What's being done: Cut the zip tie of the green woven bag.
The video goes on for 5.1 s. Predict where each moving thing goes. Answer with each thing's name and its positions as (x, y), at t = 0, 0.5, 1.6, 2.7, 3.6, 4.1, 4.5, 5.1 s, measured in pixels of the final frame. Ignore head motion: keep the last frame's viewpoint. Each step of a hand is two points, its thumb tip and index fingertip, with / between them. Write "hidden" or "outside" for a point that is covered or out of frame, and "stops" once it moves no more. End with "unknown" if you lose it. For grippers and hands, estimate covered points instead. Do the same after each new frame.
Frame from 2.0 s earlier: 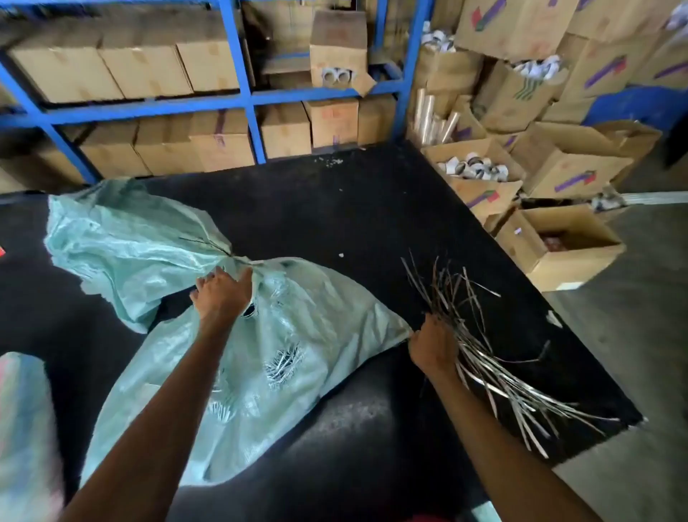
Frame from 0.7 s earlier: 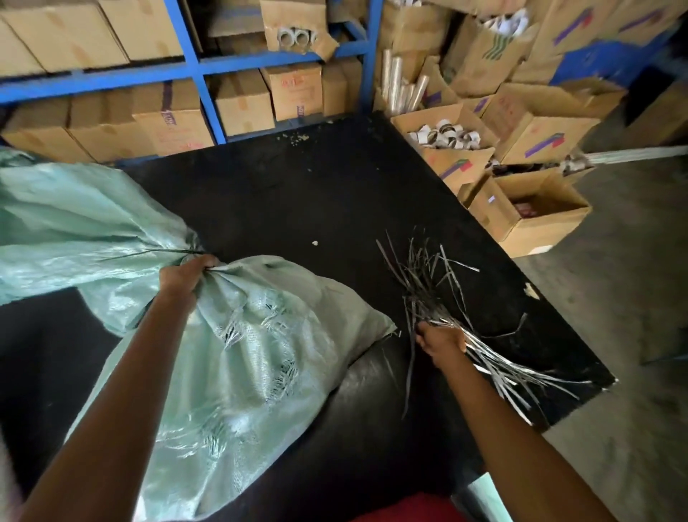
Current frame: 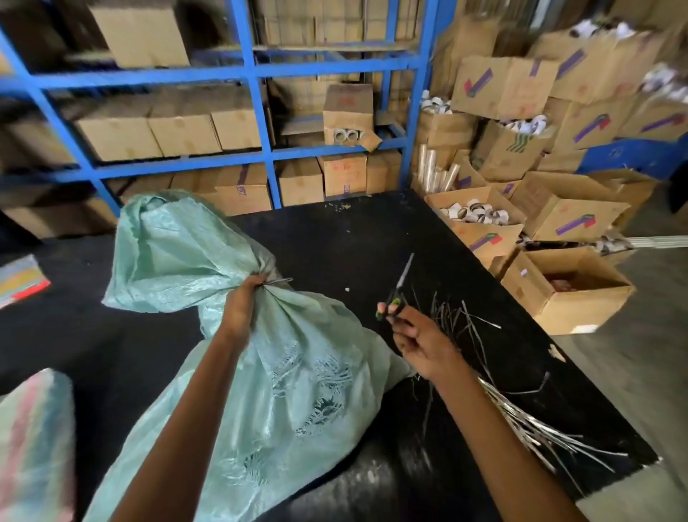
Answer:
green woven bag: (263, 350) (256, 367) (254, 375) (256, 381) (258, 378) stops
green-and-black scissors: (397, 294) (340, 293) (301, 356) (298, 362) (284, 352) (291, 357) (286, 350) (286, 350)
thin zip tie: (267, 282) (257, 298) (229, 322) (229, 323) (226, 328) (239, 325) (240, 323) (234, 318)
left hand: (271, 274)/(280, 273) (289, 307)/(280, 307) (255, 298)/(276, 304) (259, 295)/(272, 304) (254, 294)/(267, 308) (264, 298)/(287, 313) (260, 295)/(275, 319) (263, 298)/(267, 318)
right hand: (390, 311)/(388, 312) (328, 308)/(354, 309) (310, 378)/(316, 367) (295, 387)/(323, 360) (279, 385)/(315, 358) (291, 390)/(318, 367) (281, 380)/(314, 358) (275, 382)/(314, 364)

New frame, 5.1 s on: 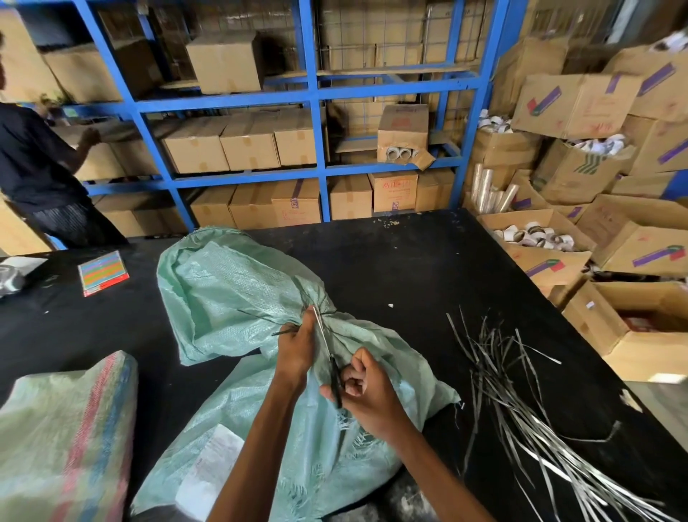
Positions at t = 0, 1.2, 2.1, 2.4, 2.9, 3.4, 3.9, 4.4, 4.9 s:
green woven bag: (306, 382) (309, 382) (317, 376) (327, 382) (329, 370) (331, 369) (320, 368) (300, 379) (305, 381)
green-and-black scissors: (331, 358) (329, 350) (407, 313) (481, 359) (477, 403) (472, 400) hidden hidden hidden
thin zip tie: (285, 322) (287, 327) (293, 320) (306, 321) (309, 319) (312, 321) (302, 323) (295, 327) (301, 327)
left hand: (313, 306)/(316, 326) (314, 300)/(328, 315) (318, 303)/(326, 321) (331, 301)/(339, 318) (334, 305)/(343, 320) (336, 309)/(345, 321) (326, 300)/(340, 313) (308, 322)/(303, 348) (313, 331)/(309, 334)
right hand: (319, 389)/(358, 376) (319, 381)/(354, 372) (393, 324)/(419, 342) (481, 355)/(487, 372) (482, 407)/(489, 420) (468, 400)/(490, 404) (362, 306)/(359, 314) (334, 328)/(343, 333) (333, 330)/(352, 341)

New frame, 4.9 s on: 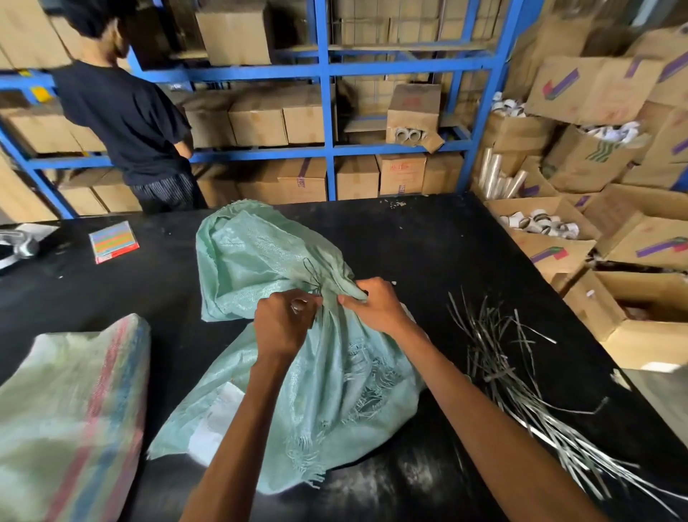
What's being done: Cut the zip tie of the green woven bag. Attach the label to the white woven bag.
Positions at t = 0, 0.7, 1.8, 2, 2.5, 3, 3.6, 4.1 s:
green woven bag: (312, 344) (312, 337) (310, 333) (291, 329) (291, 329) (298, 315) (313, 316) (313, 328)
thin zip tie: (312, 288) (344, 396) (401, 461) stops
white paper label: (215, 423) (215, 423) (215, 423) (215, 423) (252, 422) (234, 431) (161, 436) (154, 408)
left hand: (322, 295)/(318, 299) (370, 413)/(372, 411) (381, 424)/(382, 429) (274, 395)/(278, 396) (249, 402)/(263, 380) (229, 411)/(238, 400) (110, 416)/(128, 410) (149, 365)/(150, 363)
right hand: (339, 298)/(358, 309) (351, 291)/(374, 302) (353, 288)/(358, 269) (297, 313)/(289, 293) (285, 405)/(276, 369) (282, 401)/(281, 365) (273, 391)/(275, 362) (176, 385)/(194, 370)

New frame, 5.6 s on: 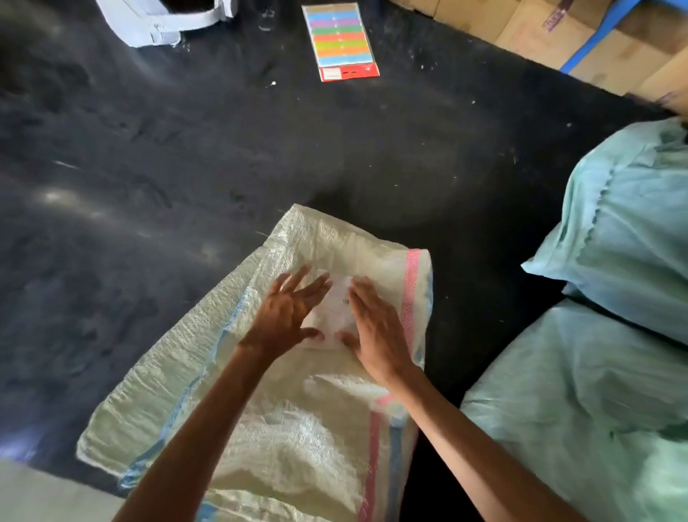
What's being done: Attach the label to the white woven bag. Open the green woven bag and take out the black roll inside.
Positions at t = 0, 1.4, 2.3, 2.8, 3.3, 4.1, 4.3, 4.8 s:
green woven bag: (607, 344) (607, 344) (678, 304) outside outside outside outside outside
left hand: (320, 343)/(327, 282) outside/(678, 315) outside unknown
right hand: (338, 334)/(353, 286) outside outside unknown

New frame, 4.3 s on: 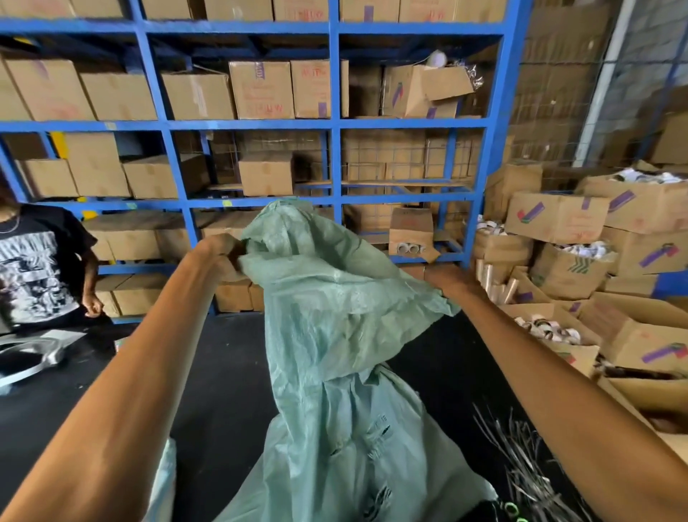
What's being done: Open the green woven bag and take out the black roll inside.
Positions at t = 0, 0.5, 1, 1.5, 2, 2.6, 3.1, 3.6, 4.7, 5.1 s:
green woven bag: (344, 377) (330, 409) (325, 418) (337, 386) (342, 392) (340, 400) (344, 387) (345, 410) (353, 423) (339, 437)
left hand: (239, 249)/(259, 247) (259, 313)/(245, 263) (209, 309)/(202, 304) (214, 286)/(243, 298) (224, 298)/(222, 298) (198, 304)/(199, 304) (241, 288)/(261, 296) (239, 321)/(220, 315) (251, 315)/(268, 315) (210, 341)/(216, 341)
right hand: (409, 262)/(431, 261) (389, 322)/(409, 328) (404, 315)/(409, 320) (421, 264)/(412, 276) (481, 267)/(467, 270) (444, 294)/(459, 300) (429, 279)/(423, 291) (449, 301)/(444, 307) (427, 311)/(415, 316) (442, 324)/(435, 336)

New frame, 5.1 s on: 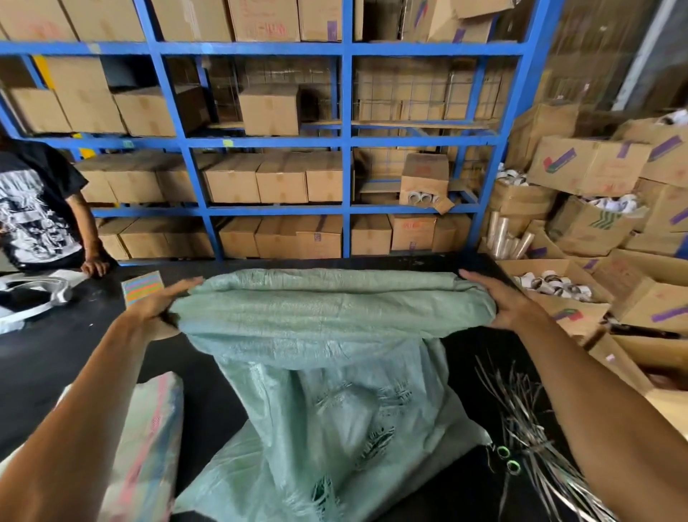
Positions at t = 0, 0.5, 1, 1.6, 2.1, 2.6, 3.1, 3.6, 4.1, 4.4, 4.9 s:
green woven bag: (339, 387) (339, 399) (341, 395) (337, 405) (337, 401) (335, 402) (331, 414) (339, 410) (344, 417) stops
left hand: (206, 287)/(212, 287) (211, 317)/(190, 302) (227, 286)/(235, 292) (191, 331)/(194, 307) (231, 292)/(212, 304) (192, 304)/(215, 306) (215, 332)/(202, 335) (219, 338)/(203, 339) (203, 344)/(216, 337) (238, 363)/(231, 357) (224, 362)/(212, 362)
right hand: (454, 278)/(445, 290) (466, 291)/(468, 296) (446, 290)/(446, 294) (467, 306)/(456, 300) (451, 302)/(460, 300) (464, 312)/(457, 316) (447, 328)/(449, 329) (446, 318)/(454, 317) (466, 329)/(459, 334) (458, 346)/(452, 348) (448, 340)/(454, 336)

